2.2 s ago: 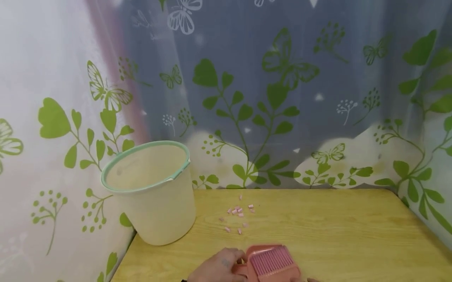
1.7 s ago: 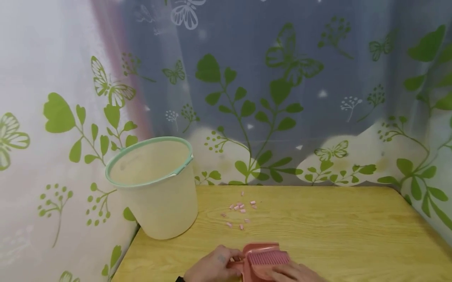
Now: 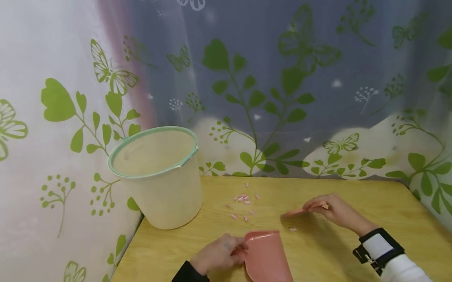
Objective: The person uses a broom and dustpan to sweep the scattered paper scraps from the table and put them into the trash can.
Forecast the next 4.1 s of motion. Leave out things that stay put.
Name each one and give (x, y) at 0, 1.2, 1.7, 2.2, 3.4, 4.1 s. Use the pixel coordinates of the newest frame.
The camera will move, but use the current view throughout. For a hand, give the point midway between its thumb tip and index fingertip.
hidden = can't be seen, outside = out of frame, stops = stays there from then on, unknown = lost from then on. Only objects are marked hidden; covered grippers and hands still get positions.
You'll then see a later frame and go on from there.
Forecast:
small pink hand broom: (300, 212) (297, 230) (282, 248) (267, 190) (306, 215) (291, 237)
pink paper scrap: (257, 196) (257, 196) (257, 196) (257, 196) (257, 196) (284, 245)
right hand: (301, 208) (295, 229) (280, 228) (270, 189) (309, 213) (288, 221)

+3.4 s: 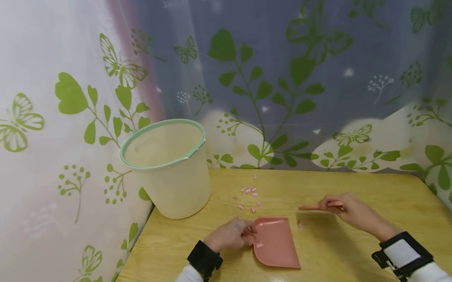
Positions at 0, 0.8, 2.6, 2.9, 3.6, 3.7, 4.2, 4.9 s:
small pink hand broom: (314, 208) (298, 230) (293, 211) (313, 208) (310, 211) (310, 213) (288, 234) (263, 202)
pink paper scrap: (300, 225) (291, 237) (262, 254) (262, 254) (262, 254) (262, 254) (262, 254) hidden
pink paper scrap: hidden hidden (289, 217) (264, 256) stops
right hand: (317, 206) (295, 214) (297, 205) (310, 203) (302, 210) (302, 211) (280, 214) (267, 200)

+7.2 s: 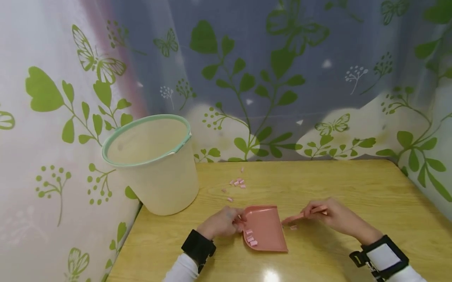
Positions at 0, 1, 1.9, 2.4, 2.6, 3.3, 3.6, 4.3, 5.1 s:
small pink hand broom: (295, 219) (288, 222) (256, 176) (251, 185) (263, 188) (278, 194) (288, 194) (305, 192) (290, 215)
pink paper scrap: (293, 227) (279, 230) hidden hidden hidden hidden hidden hidden hidden
pink paper scrap: hidden hidden (242, 185) hidden hidden hidden (287, 204) (289, 216) (281, 220)
right hand: (302, 211) (286, 202) (254, 177) (254, 184) (265, 184) (286, 191) (297, 191) (298, 189) (287, 203)

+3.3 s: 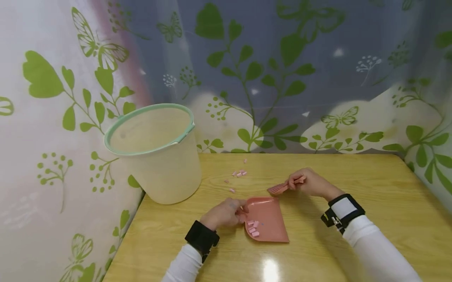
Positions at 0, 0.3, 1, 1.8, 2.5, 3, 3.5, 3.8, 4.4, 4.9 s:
small pink hand broom: (281, 188) (291, 187) (309, 186) (293, 208) (273, 212) (267, 165) (251, 160) (266, 167) (288, 185) (298, 184)
pink paper scrap: hidden (289, 198) (291, 209) (283, 214) hidden hidden hidden hidden hidden hidden
pink paper scrap: (245, 161) (245, 161) (245, 161) (245, 161) (245, 161) (245, 161) (255, 169) (263, 175) (284, 192) (290, 206)
right hand: (290, 184) (301, 185) (302, 183) (290, 197) (274, 189) (264, 160) (252, 158) (269, 163) (292, 181) (296, 181)

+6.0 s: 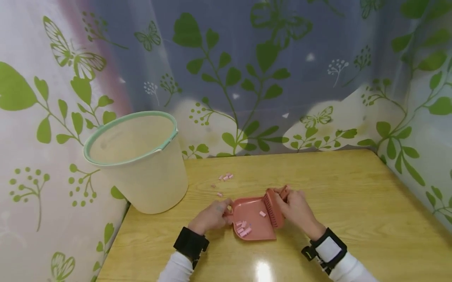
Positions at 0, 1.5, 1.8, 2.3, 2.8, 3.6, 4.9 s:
pink dustpan: (252, 219) (225, 225) (206, 220) (184, 204) (174, 189) (154, 157) (122, 133)
small pink hand broom: (274, 208) (273, 216) (273, 218) stops
left hand: (233, 211) (207, 219) (190, 218) (168, 205) (152, 192) (130, 170) (110, 149)

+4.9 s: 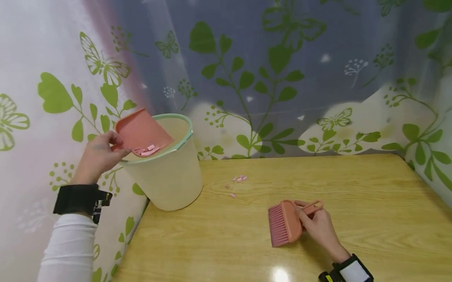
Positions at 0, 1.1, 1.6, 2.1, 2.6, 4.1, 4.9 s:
pink dustpan: (142, 133) (145, 138) (142, 138) (137, 124) (163, 124) (255, 227) (255, 227)
small pink hand broom: (285, 223) (285, 223) (285, 222) (284, 221) (285, 222) (240, 189) (271, 185)
left hand: (132, 148) (134, 150) (132, 145) (129, 140) (151, 143) (238, 218) (237, 218)
right hand: (292, 201) (291, 200) (290, 201) (290, 201) (290, 200) (245, 190) (276, 181)

